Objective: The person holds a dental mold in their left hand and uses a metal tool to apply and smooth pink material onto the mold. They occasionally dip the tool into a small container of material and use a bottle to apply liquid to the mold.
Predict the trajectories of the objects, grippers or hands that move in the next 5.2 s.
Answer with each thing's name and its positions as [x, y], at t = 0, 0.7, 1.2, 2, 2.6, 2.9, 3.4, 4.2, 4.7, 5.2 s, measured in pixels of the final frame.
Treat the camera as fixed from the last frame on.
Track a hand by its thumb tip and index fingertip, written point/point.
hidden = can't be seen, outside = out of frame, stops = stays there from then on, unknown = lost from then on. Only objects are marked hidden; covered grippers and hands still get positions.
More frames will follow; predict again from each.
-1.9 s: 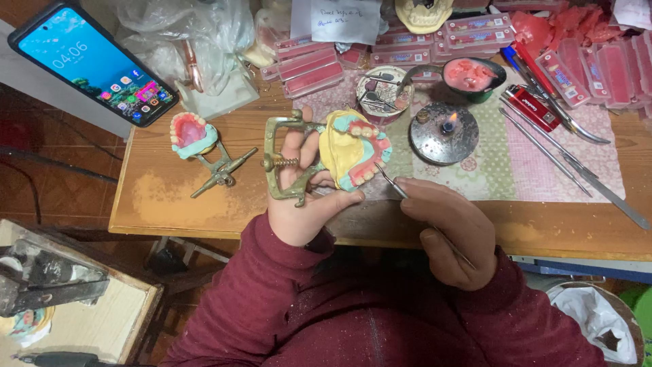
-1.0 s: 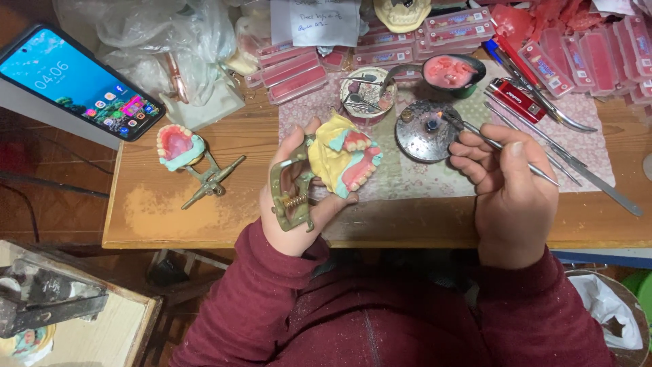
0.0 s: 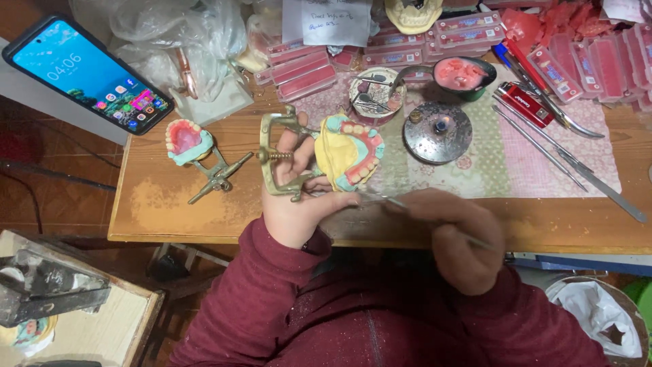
yellow lower dental mold on brass articulator frame: [328, 153] [328, 153] [327, 153] [326, 156] [343, 168] [343, 168] [342, 166] [329, 169] [262, 219] [138, 216]
metal wax sculpting tool: [433, 221] [417, 227] [514, 152] [509, 162] [447, 204] [446, 218] [456, 202] [546, 139] [415, 191] [295, 201]
left hand: [354, 202]/[302, 120] [351, 202]/[301, 119] [344, 203]/[306, 118] [353, 199]/[297, 121] [366, 201]/[316, 133] [367, 200]/[316, 134] [366, 207]/[315, 128] [334, 219]/[307, 135] [193, 256]/[278, 183] [160, 244]/[102, 209]
right hand: [441, 227]/[415, 212] [418, 236]/[400, 220] [518, 143]/[496, 131] [521, 152]/[493, 144] [447, 210]/[428, 193] [436, 222]/[421, 204] [457, 213]/[441, 189] [550, 138]/[535, 126] [406, 197]/[396, 190] [270, 207]/[274, 186]

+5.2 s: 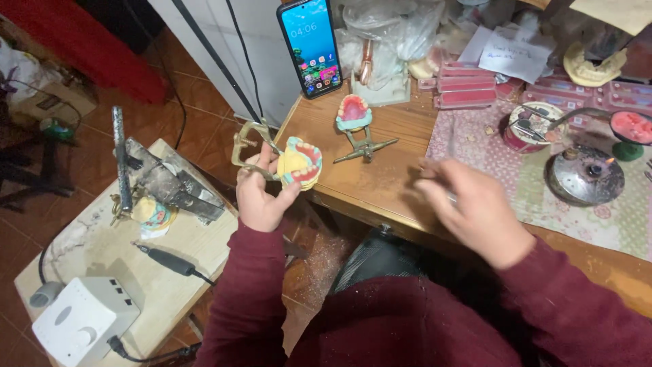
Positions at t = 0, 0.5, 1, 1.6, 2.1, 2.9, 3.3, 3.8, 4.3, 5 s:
yellow lower dental mold on brass articulator frame: [285, 159] [291, 158] [303, 152] stops
pink and teal upper dental mold on brass hinge arm: [354, 120] [348, 126] [397, 152] [467, 244] [500, 210] [516, 200] stops
metal wax sculpting tool: [444, 190] [389, 133] [462, 154] [508, 156] outside outside outside outside outside [583, 273]
left hand: [299, 186]/[266, 142] [302, 184]/[273, 139] [292, 191]/[247, 170] [454, 274]/[486, 223] [504, 249]/[518, 193] [496, 224]/[531, 183] [503, 225]/[535, 180] [498, 221]/[526, 184] [495, 222]/[526, 181] [501, 223]/[532, 183]
right hand: [421, 187]/[427, 172] [359, 162]/[381, 150] [442, 146]/[472, 137] [477, 186]/[505, 175] outside outside outside outside outside [554, 258]/[578, 270]

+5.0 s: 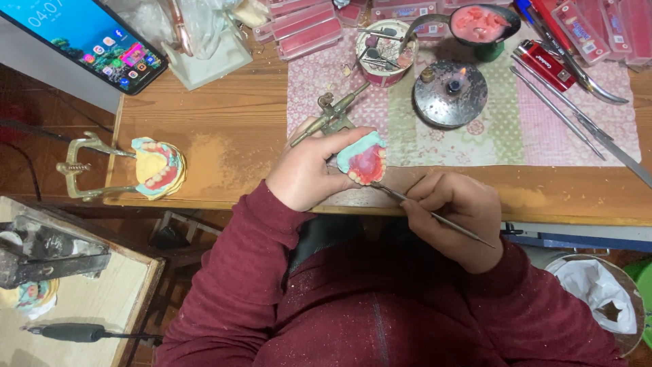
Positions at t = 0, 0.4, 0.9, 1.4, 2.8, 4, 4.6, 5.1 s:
metal wax sculpting tool: [432, 214] [424, 221] [416, 225] [406, 207] [437, 207] [419, 214] [389, 176] [387, 184]
left hand: [357, 182]/[370, 129] [354, 181]/[369, 130] [349, 178]/[366, 129] [353, 178]/[371, 126] [368, 184]/[374, 134] [364, 187]/[372, 134] [363, 189]/[365, 135] [367, 193]/[366, 137]
right hand: [406, 207]/[427, 213] [399, 212]/[412, 217] [388, 211]/[394, 219] [385, 197]/[399, 202] [406, 193]/[427, 201] [392, 196]/[412, 207] [368, 189]/[365, 177] [369, 195]/[365, 188]

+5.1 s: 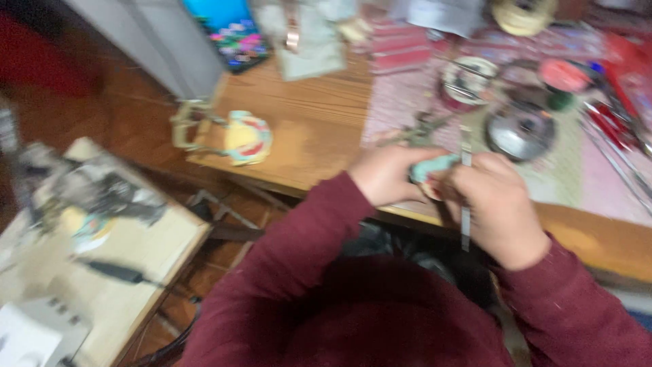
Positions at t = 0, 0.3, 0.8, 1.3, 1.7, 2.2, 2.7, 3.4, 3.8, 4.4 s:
metal wax sculpting tool: [466, 192] [465, 184] [560, 159] [648, 78] outside [650, 79] outside [574, 152] [595, 186] [605, 143]
round metal alcohol burner: [521, 131] [521, 131] [521, 131] [521, 131] [521, 131] [521, 131] [521, 131] [539, 109] stops
right hand: [444, 200]/[445, 191] [435, 183]/[456, 186] [505, 147]/[542, 171] [594, 58]/[650, 66] [610, 51]/[649, 67] [609, 59]/[645, 72] [633, 69]/outside [536, 142]/[569, 154] [592, 159]/[548, 148] [605, 128]/[588, 116]

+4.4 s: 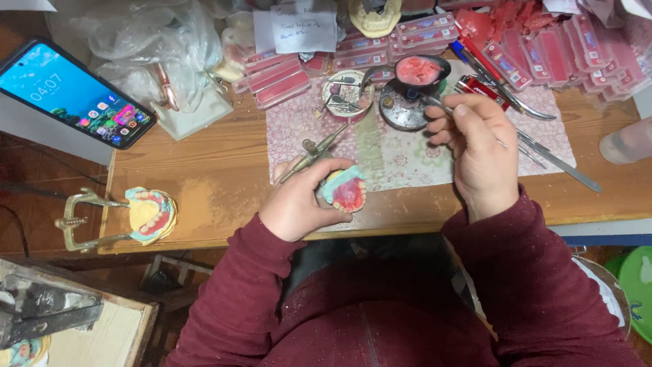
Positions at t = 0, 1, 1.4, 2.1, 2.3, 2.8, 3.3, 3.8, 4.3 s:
metal wax sculpting tool: [467, 122] [423, 220] [420, 222] [412, 227] [403, 225] [412, 222] stops
left hand: [348, 220]/[346, 166] [345, 208]/[346, 161] stops
right hand: [461, 110]/[446, 103] [396, 217]/[411, 216] [393, 218]/[411, 216] [383, 223]/[399, 222] [377, 218]/[390, 219] [386, 219]/[403, 221] stops

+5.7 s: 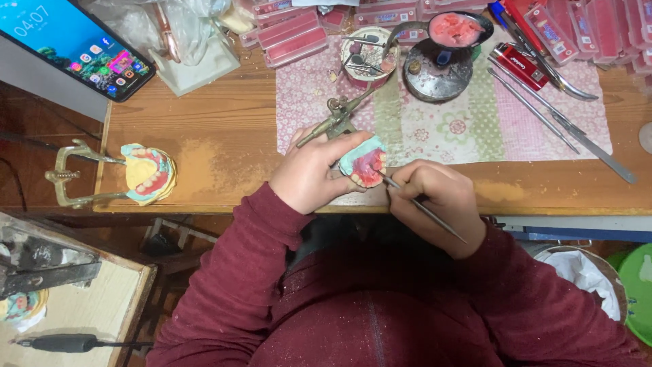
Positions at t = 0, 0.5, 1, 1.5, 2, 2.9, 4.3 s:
metal wax sculpting tool: [421, 207] [427, 201] [423, 204] [425, 198] [422, 200] [444, 188] [384, 183]
left hand: [366, 183]/[370, 132] [359, 186]/[366, 132] [361, 184]/[367, 132] [358, 184]/[368, 132] [355, 184]/[366, 134] [354, 188]/[367, 136] [353, 191]/[361, 142]
right hand: [392, 196]/[408, 195] [400, 187]/[418, 192] [395, 190]/[415, 194] [396, 188]/[413, 190] [394, 187]/[412, 192] [411, 187]/[426, 185] [380, 195]/[374, 186]

